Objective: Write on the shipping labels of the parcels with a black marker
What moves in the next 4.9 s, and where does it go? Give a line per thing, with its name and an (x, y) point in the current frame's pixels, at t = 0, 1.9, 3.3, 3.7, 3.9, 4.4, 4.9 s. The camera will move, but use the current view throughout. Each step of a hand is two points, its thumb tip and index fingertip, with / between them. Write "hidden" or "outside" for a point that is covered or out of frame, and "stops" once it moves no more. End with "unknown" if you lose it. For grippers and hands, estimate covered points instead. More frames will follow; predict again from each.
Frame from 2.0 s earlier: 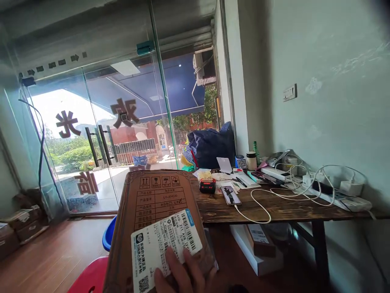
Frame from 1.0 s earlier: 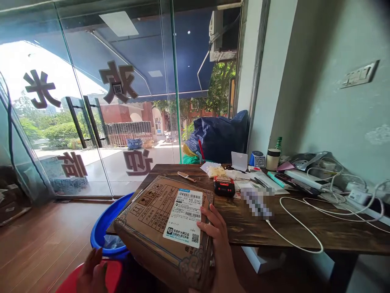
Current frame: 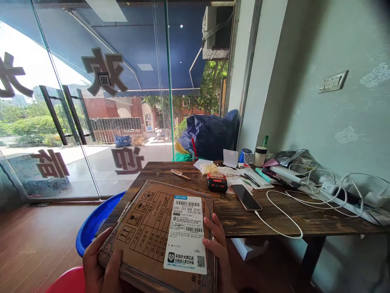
large cardboard box: (161, 236) (176, 195) (176, 195) (176, 195) (173, 189) (168, 193) (165, 196)
black marker: (252, 180) (251, 179) hidden (269, 157) (206, 153) (198, 169) (199, 169)
right hand: (204, 264)/(202, 242) (256, 184)/(256, 183) unknown

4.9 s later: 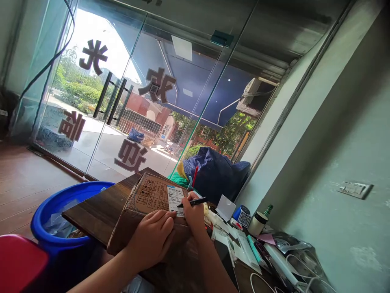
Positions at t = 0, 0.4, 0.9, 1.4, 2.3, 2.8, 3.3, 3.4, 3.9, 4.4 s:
black marker: (193, 202) (193, 202) (193, 202) (193, 202) (197, 203) (196, 203) (196, 202) (196, 202) (198, 201) (209, 215)
left hand: (171, 227)/(174, 226) (171, 227)/(174, 227) (171, 227)/(174, 227) (172, 227)/(175, 226) (171, 228)/(174, 227) (171, 227)/(175, 226) (171, 228)/(175, 226) (171, 228)/(174, 227) (171, 228)/(174, 227) (164, 213)/(171, 210)
right hand: (184, 198)/(189, 204) (185, 197)/(189, 204) (186, 197)/(190, 205) (186, 197)/(190, 205) (189, 197)/(193, 205) (189, 197)/(192, 205) (190, 197)/(192, 205) (190, 197)/(192, 206) (191, 198)/(193, 205) (196, 199)/(196, 204)

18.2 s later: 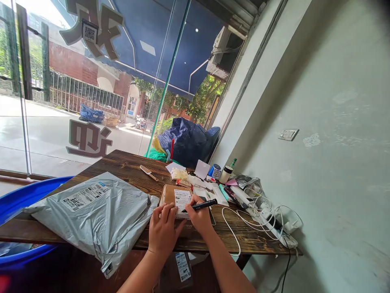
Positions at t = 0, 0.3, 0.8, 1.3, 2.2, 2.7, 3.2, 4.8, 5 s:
black marker: (201, 206) (201, 205) (201, 205) (204, 205) (205, 203) (205, 204) (204, 204) (143, 207) (143, 209)
small cardboard box: (177, 203) (176, 203) (176, 203) (177, 203) (177, 203) (177, 203) (177, 203) (186, 210) (186, 210)
grey plastic mailer bag: (97, 216) (97, 216) (97, 216) (97, 216) (97, 216) (97, 216) (97, 216) hidden (106, 226)
right hand: (186, 203)/(191, 208) (187, 204)/(192, 209) (188, 204)/(193, 209) (190, 202)/(195, 209) (192, 203)/(197, 209) (193, 203)/(198, 209) (193, 203)/(198, 209) (125, 202)/(132, 206) (127, 204)/(134, 207)

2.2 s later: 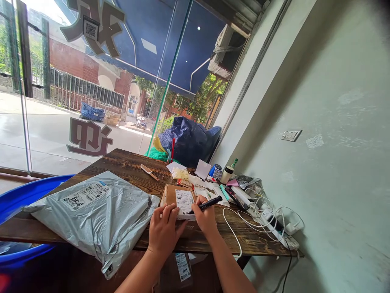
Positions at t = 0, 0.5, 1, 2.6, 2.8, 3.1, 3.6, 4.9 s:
black marker: (207, 204) (208, 205) (206, 206) (146, 207) (146, 209) (139, 206) (125, 196) (121, 199)
small cardboard box: (178, 203) (178, 203) (178, 203) (188, 211) stops
grey plastic mailer bag: (99, 215) (99, 215) (99, 215) hidden (106, 226) (105, 226) (105, 230) (120, 229)
right hand: (193, 203)/(199, 210) (194, 203)/(200, 210) (194, 204)/(200, 210) (126, 201)/(133, 206) (128, 204)/(135, 207) (121, 203)/(128, 203) (107, 193)/(113, 194) (109, 194)/(115, 197)

